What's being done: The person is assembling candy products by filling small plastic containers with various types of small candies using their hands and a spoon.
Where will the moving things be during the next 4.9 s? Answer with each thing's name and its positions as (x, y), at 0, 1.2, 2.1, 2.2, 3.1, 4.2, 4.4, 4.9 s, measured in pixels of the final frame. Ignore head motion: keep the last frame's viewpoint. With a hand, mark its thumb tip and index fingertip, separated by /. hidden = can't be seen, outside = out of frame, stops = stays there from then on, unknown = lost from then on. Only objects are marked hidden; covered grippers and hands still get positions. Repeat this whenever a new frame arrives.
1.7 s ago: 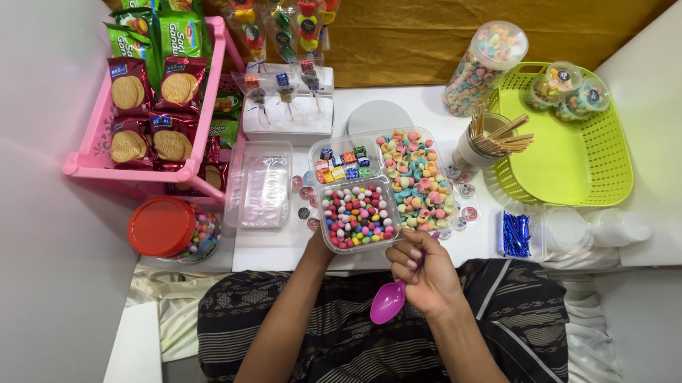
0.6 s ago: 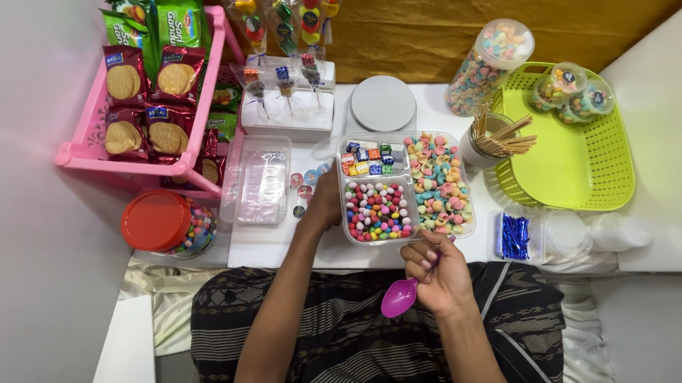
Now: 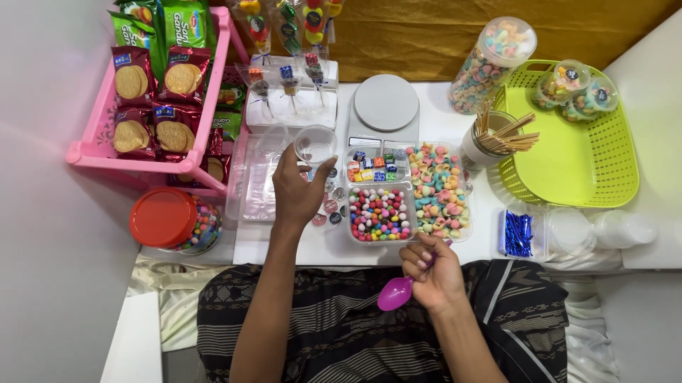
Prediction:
clear divided candy tray: (408, 193) (388, 210) stops
purple plastic spoon: (407, 284) (379, 294) (436, 219) (435, 207) (419, 202) (407, 210) stops
small clear plastic cup: (314, 147) (334, 198) (335, 197) stops
left hand: (335, 159)/(305, 140) (352, 211)/(330, 189) (352, 209)/(323, 182) (352, 209)/(326, 185) (350, 208)/(324, 187) (356, 208)/(326, 189) stops
right hand: (423, 235)/(434, 248) (393, 250)/(399, 260) (473, 180)/(449, 172) (476, 164)/(452, 158) (453, 183)/(438, 191) (437, 190)/(425, 196) (438, 191)/(425, 197) (442, 190)/(429, 196)

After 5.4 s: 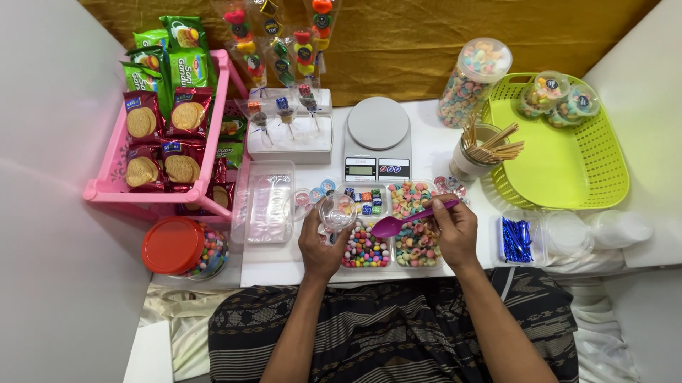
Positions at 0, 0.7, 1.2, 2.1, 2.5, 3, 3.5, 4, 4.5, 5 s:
purple plastic spoon: (410, 219) (411, 217) (411, 217) (410, 218) (410, 217) (407, 219) (407, 219) (406, 219) (405, 217) (452, 176)
right hand: (439, 200)/(427, 206) (441, 199)/(428, 205) (437, 199)/(425, 205) (433, 200)/(422, 205) (432, 200)/(421, 206) (430, 202)/(420, 208) (428, 202)/(418, 208) (428, 202)/(418, 208) (438, 200)/(429, 203) (458, 203)/(459, 189)

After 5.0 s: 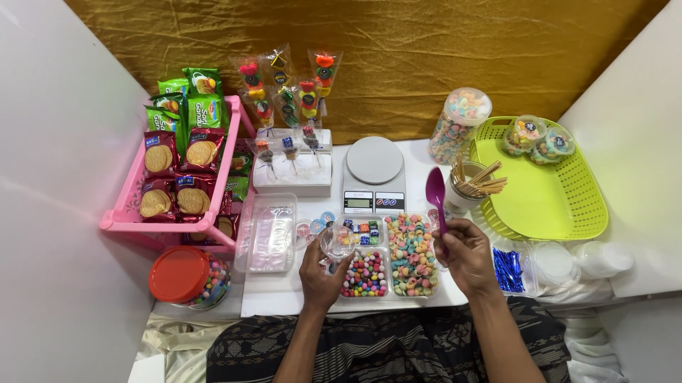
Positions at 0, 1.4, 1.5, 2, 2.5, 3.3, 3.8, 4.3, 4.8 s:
purple plastic spoon: (440, 210) (406, 231) (410, 231) (405, 242) stops
right hand: (447, 235)/(448, 222) (419, 240)/(422, 233) (419, 239)/(423, 233) (433, 228)/(426, 233) stops

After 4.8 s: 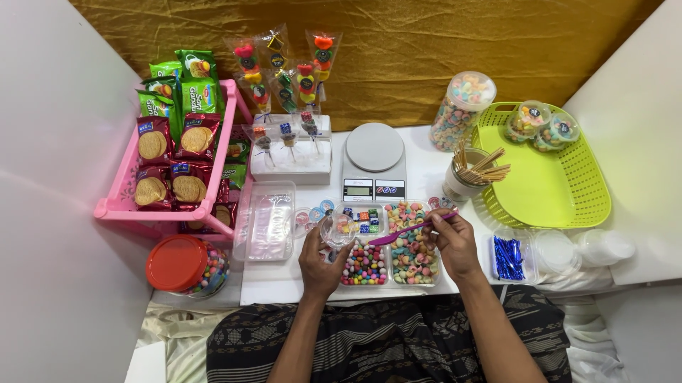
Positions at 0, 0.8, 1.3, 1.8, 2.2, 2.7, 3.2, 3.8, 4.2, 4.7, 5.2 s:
right hand: (436, 216)/(428, 219) (428, 220)/(420, 222) (428, 222)/(420, 222) stops

